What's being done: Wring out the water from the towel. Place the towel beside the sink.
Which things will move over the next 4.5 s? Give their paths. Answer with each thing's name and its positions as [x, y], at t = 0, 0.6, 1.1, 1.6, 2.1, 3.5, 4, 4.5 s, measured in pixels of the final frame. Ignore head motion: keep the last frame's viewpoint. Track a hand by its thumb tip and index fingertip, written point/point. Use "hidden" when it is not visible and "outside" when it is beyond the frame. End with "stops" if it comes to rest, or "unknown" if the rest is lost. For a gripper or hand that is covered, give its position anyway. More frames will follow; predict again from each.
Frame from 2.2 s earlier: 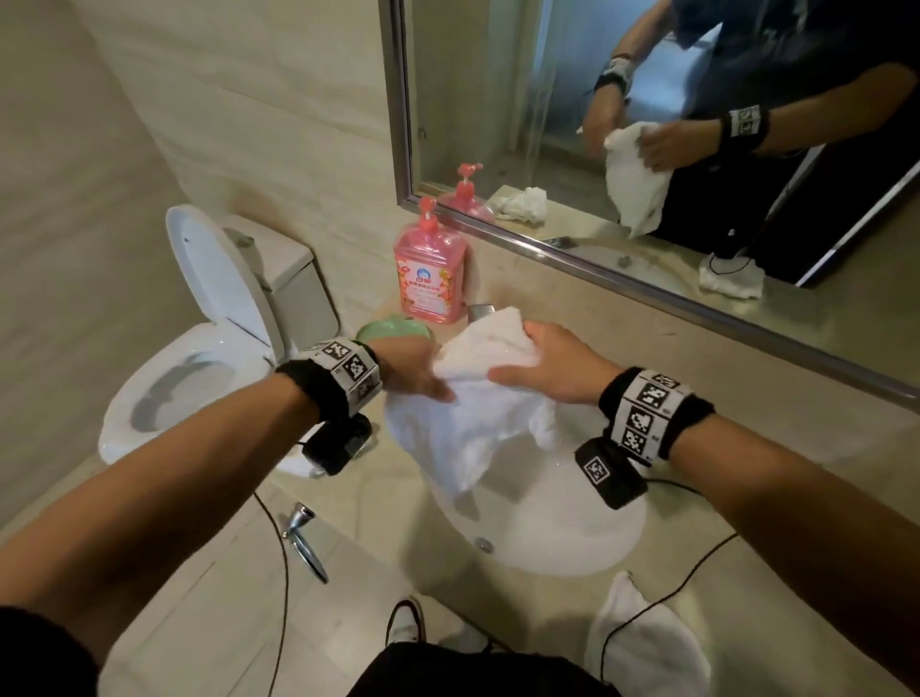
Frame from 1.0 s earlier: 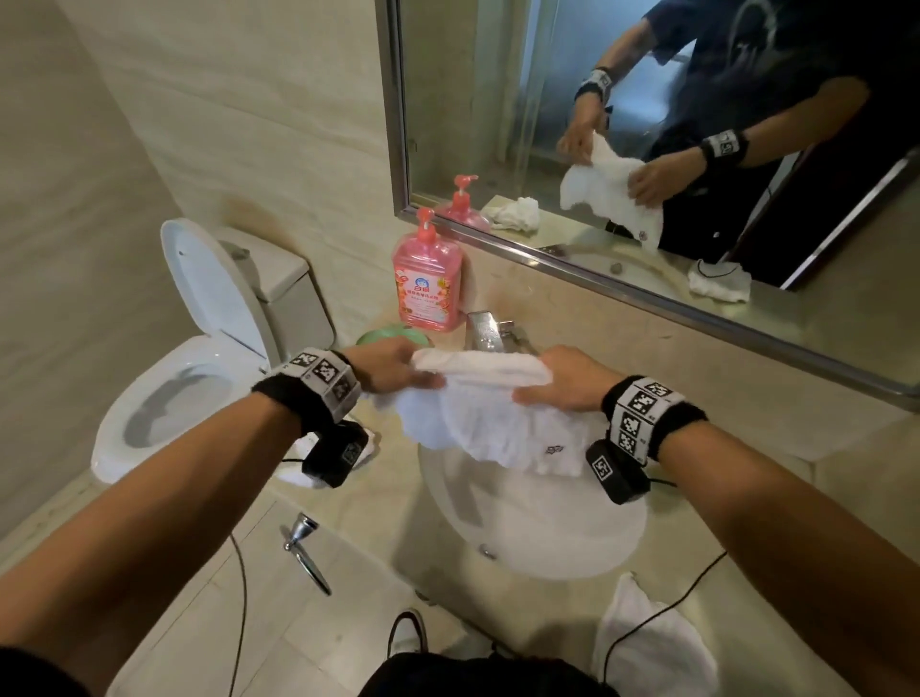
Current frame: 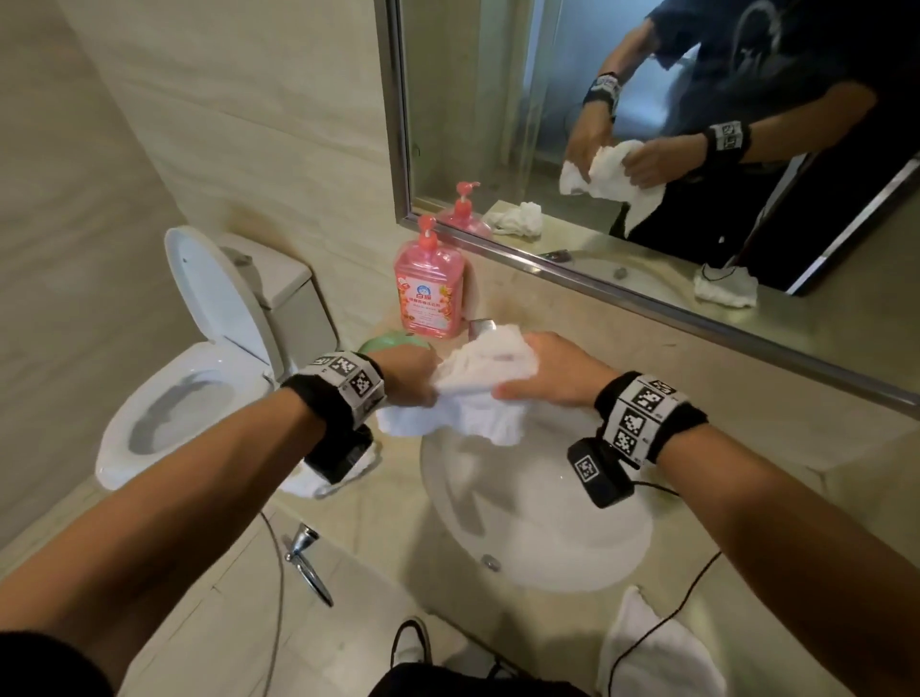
white towel: [471, 388] [494, 352] [484, 387] [464, 402] [488, 407] [485, 396] [472, 376] [473, 400]
left hand: [431, 401]/[428, 386] [491, 307]/[499, 346] [444, 418]/[445, 354] [452, 369]/[452, 363] [495, 301]/[504, 337] [505, 375]/[490, 372] [472, 320]/[483, 344] [469, 412]/[441, 408]
right hand: [492, 383]/[491, 351] [493, 309]/[494, 320] [475, 416]/[486, 380] [499, 380]/[503, 378] [502, 295]/[490, 328] [492, 313]/[497, 342] [475, 344]/[480, 363] [480, 342]/[488, 363]

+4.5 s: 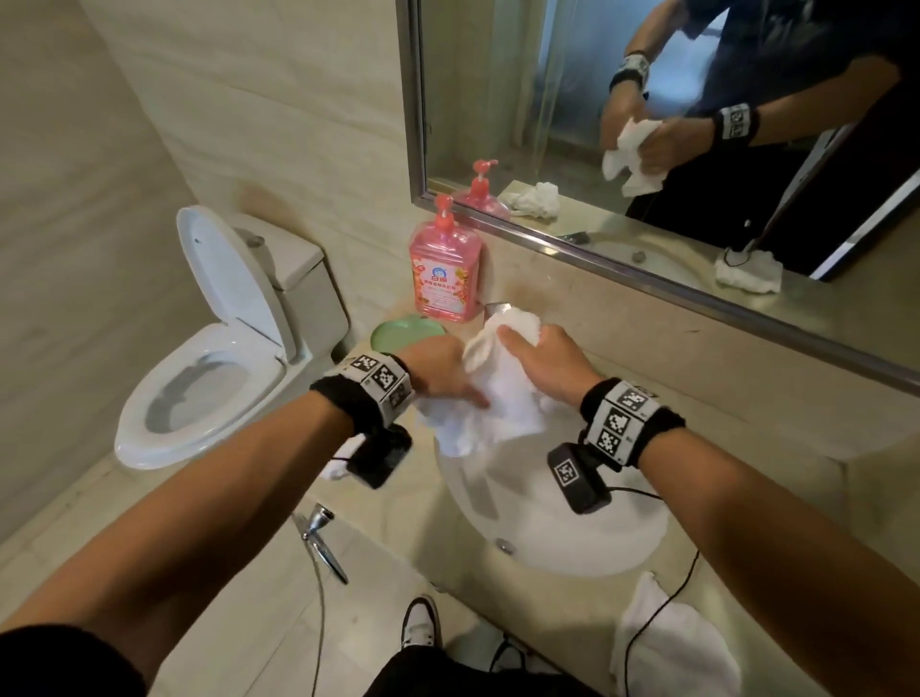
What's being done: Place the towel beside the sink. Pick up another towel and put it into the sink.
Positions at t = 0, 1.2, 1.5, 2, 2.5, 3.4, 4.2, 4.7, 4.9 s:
white towel: [493, 385] [483, 371] [487, 411] [525, 391] [533, 381] [511, 397] [516, 396] [523, 392] [527, 388]
left hand: [489, 396]/[461, 392] [483, 334]/[498, 364] [478, 418]/[464, 421] [508, 383]/[499, 399] [521, 365]/[517, 383] [499, 375]/[501, 384] [504, 373]/[513, 374] [521, 367]/[524, 374] [524, 365]/[531, 363]
right hand: [501, 325]/[509, 347] [486, 351]/[483, 370] [501, 425]/[507, 418] [541, 360]/[524, 347] [541, 346]/[528, 326] [512, 370]/[506, 375] [519, 388]/[523, 380] [520, 388]/[519, 389] [528, 370]/[524, 380]

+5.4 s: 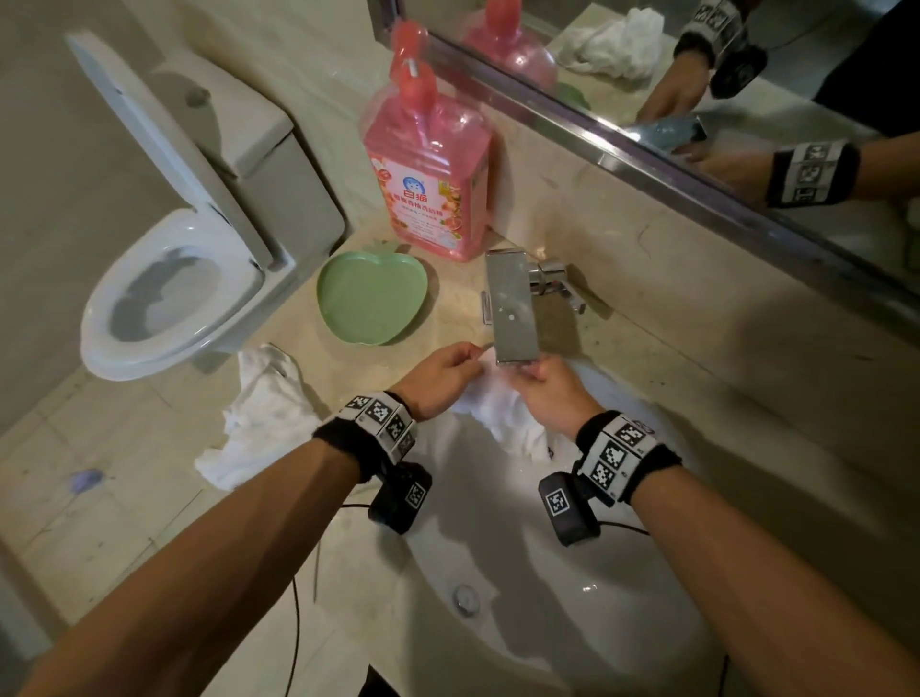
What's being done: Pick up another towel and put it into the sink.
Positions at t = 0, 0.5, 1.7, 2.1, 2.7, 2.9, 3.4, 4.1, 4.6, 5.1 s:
white towel: [502, 405] [527, 414] [527, 408] [509, 403] [535, 395] [525, 405] [529, 393] [526, 396] [538, 383] [521, 382]
left hand: [482, 364]/[481, 373] [525, 365]/[537, 358] [524, 369]/[534, 355] [493, 360]/[494, 365] [519, 364]/[538, 349] [520, 357]/[532, 345] [498, 367]/[506, 371] [509, 364]/[521, 364] [493, 373]/[501, 373] [477, 341]/[471, 364]
right hand: [504, 369]/[495, 379] [523, 378]/[527, 393] [517, 372]/[516, 377] [496, 389]/[489, 365] [543, 383]/[539, 375] [518, 372]/[519, 378] [542, 360]/[546, 355] [527, 387]/[535, 380] [564, 338]/[570, 350] [561, 333]/[556, 333]

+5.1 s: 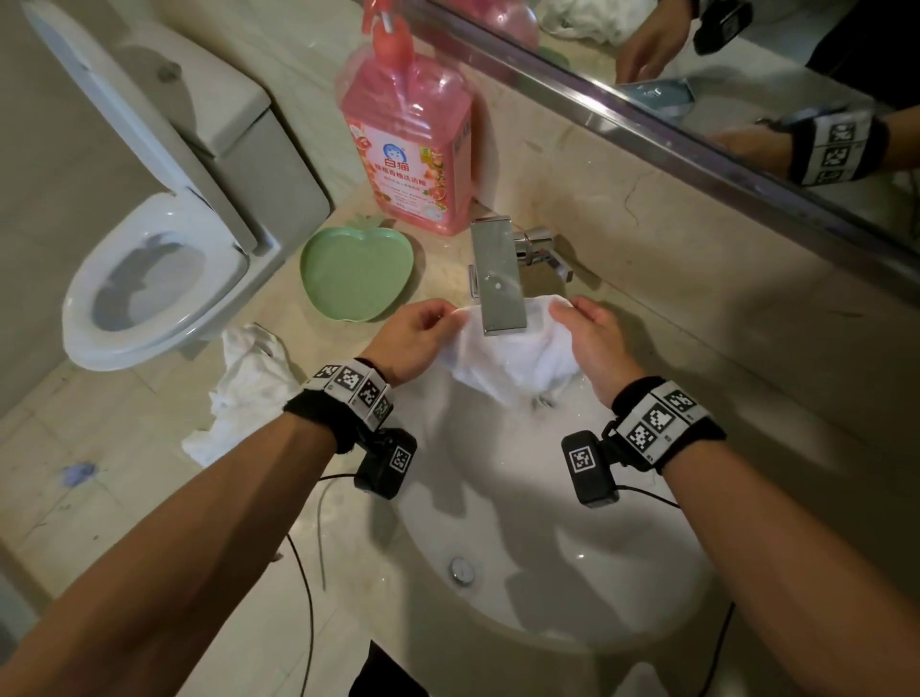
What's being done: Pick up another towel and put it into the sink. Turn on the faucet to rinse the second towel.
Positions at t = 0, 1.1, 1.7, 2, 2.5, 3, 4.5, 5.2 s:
white towel: [510, 352] [486, 375] [497, 376] [488, 379] [494, 367] [507, 388] [470, 371] [525, 358]
left hand: [465, 312]/[459, 336] [459, 325]/[452, 350] [495, 366]/[497, 382] [452, 383]/[454, 337] [443, 336]/[441, 345] [469, 358]/[462, 366] [458, 386]/[445, 347] [499, 337]/[494, 326]
right hand: [549, 302]/[544, 302] [527, 364]/[531, 369] [486, 391]/[484, 343] [522, 362]/[496, 353] [560, 342]/[533, 329] [567, 354]/[550, 361] [499, 320]/[493, 326] [547, 337]/[551, 318]

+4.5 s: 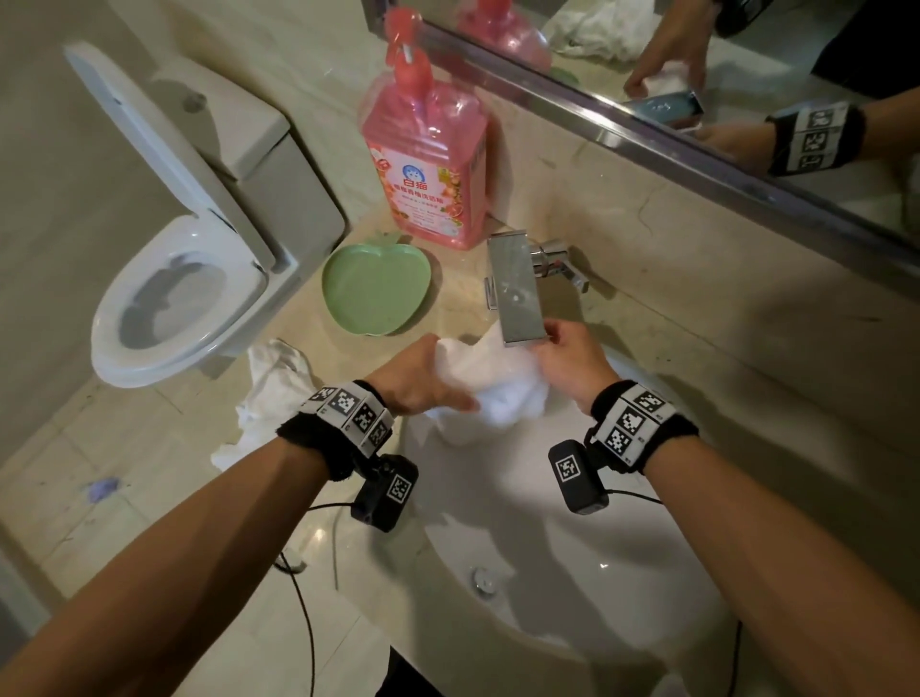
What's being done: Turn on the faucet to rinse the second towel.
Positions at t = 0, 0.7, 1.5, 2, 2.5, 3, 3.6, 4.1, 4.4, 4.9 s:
white towel: [489, 382] [542, 368] [523, 375] [540, 374] [484, 387] [530, 371] [521, 375] [499, 376] [529, 368] [548, 381]
left hand: [478, 397]/[463, 359] [516, 348]/[511, 337] [484, 387]/[491, 369] [508, 328]/[513, 314] [452, 372]/[467, 359] [499, 352]/[501, 350] [486, 381]/[492, 354] [476, 348]/[464, 337] [507, 363]/[502, 343] [510, 407]/[509, 366]
right hand: [516, 331]/[510, 337] [563, 347]/[567, 328] [539, 357]/[548, 343] [568, 382]/[570, 352] [513, 371]/[511, 355] [558, 353]/[558, 334] [549, 356]/[539, 349] [526, 357]/[535, 347] [549, 354]/[555, 327] [534, 360]/[549, 347]

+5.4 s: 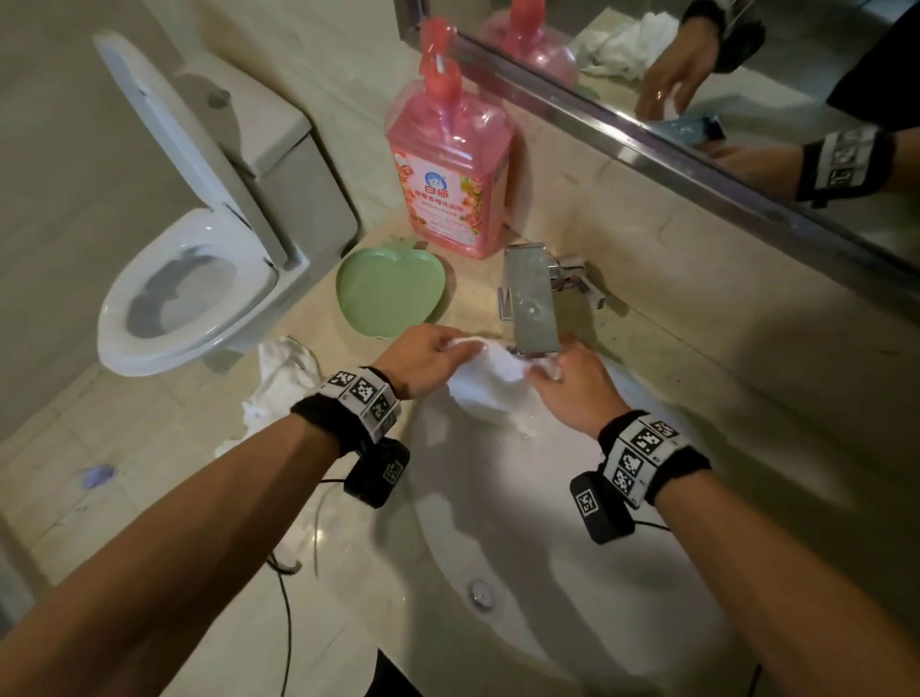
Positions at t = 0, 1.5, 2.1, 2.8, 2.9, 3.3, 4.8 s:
white towel: [493, 378] [476, 384] [535, 386] [521, 380] [512, 375] [481, 381] [485, 396]
left hand: [477, 341]/[469, 359] [461, 384]/[453, 382] [504, 337]/[507, 360] [495, 336]/[501, 349] [486, 344]/[491, 351] [470, 417]/[465, 368] [452, 390]/[461, 368]
right hand: [528, 365]/[527, 359] [539, 366]/[526, 359] [580, 358]/[573, 365] [575, 373]/[565, 345] [565, 368]/[562, 342] [525, 351]/[519, 360] [518, 400]/[511, 369]

